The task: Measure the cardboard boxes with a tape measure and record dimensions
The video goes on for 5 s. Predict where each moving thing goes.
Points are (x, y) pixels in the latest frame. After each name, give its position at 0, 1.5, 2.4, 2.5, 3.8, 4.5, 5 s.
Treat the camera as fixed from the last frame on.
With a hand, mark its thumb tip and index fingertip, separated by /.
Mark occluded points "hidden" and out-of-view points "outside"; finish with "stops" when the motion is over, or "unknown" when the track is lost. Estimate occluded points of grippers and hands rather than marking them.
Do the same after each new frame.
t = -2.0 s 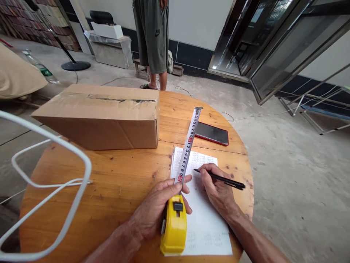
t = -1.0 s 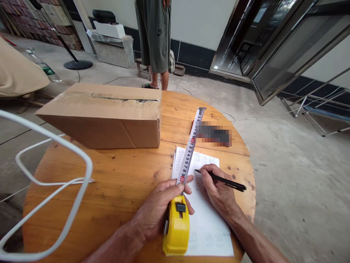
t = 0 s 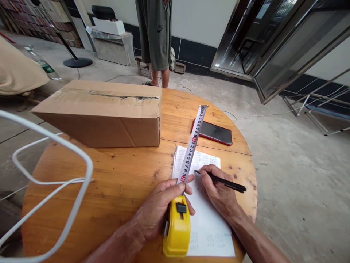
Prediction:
black pen: (221, 180) (224, 178) (222, 178) (223, 178) (225, 178) (229, 177) (229, 177)

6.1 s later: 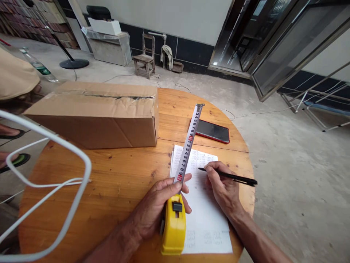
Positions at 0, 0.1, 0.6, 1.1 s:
yellow tape measure: (173, 222) (174, 222) (160, 217) (155, 206)
black pen: (227, 175) (234, 176) (213, 182) (195, 191)
left hand: (183, 182)/(188, 191) (183, 181)/(188, 192) (173, 177)/(180, 182) (163, 173)/(166, 177)
right hand: (209, 168)/(206, 172) (214, 165)/(210, 168) (205, 169)/(198, 161) (239, 202)/(232, 189)

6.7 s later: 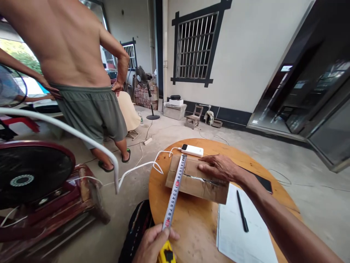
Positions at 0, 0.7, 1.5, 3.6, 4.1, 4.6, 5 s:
yellow tape measure: (167, 251) (174, 252) (149, 252) hidden hidden (193, 259) (236, 242)
black pen: (242, 210) (242, 210) (242, 210) (242, 210) (242, 212) (243, 213) (298, 227)
brown cardboard box: (198, 178) (197, 176) (194, 176) (192, 166) (190, 159) stops
left hand: (171, 223)/(177, 236) (176, 222)/(179, 236) (163, 235)/(159, 251) unknown
right hand: (200, 166)/(199, 163) (201, 159)/(200, 163) (201, 159)/(199, 162) (195, 173)/(198, 164) (206, 166)/(204, 160) (249, 216)/(245, 219) (291, 222)/(282, 215)

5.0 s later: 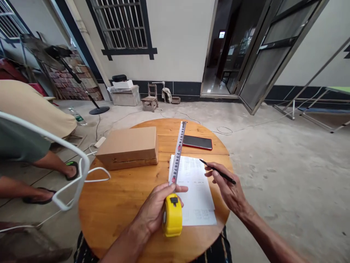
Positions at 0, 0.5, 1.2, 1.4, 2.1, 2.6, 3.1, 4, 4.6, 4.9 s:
yellow tape measure: (172, 213) (181, 190) stops
black pen: (218, 172) (212, 168) (205, 168) (204, 167) (204, 168) (207, 168) (206, 168) (204, 168) (205, 168) (211, 168)
left hand: (176, 185)/(184, 192) (185, 169)/(187, 174) stops
right hand: (214, 170)/(210, 167) (201, 166)/(200, 168) (196, 167)/(193, 169) (194, 166)/(192, 169) (194, 167)/(192, 170) (197, 166)/(194, 169) (196, 166)/(194, 169) (195, 166)/(193, 169) (195, 167)/(194, 170) (200, 166)/(198, 168)

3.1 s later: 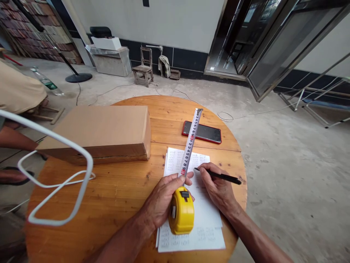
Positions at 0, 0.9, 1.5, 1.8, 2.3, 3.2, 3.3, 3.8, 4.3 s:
black pen: (218, 175) (216, 176) (216, 176) (226, 176) (220, 175) stops

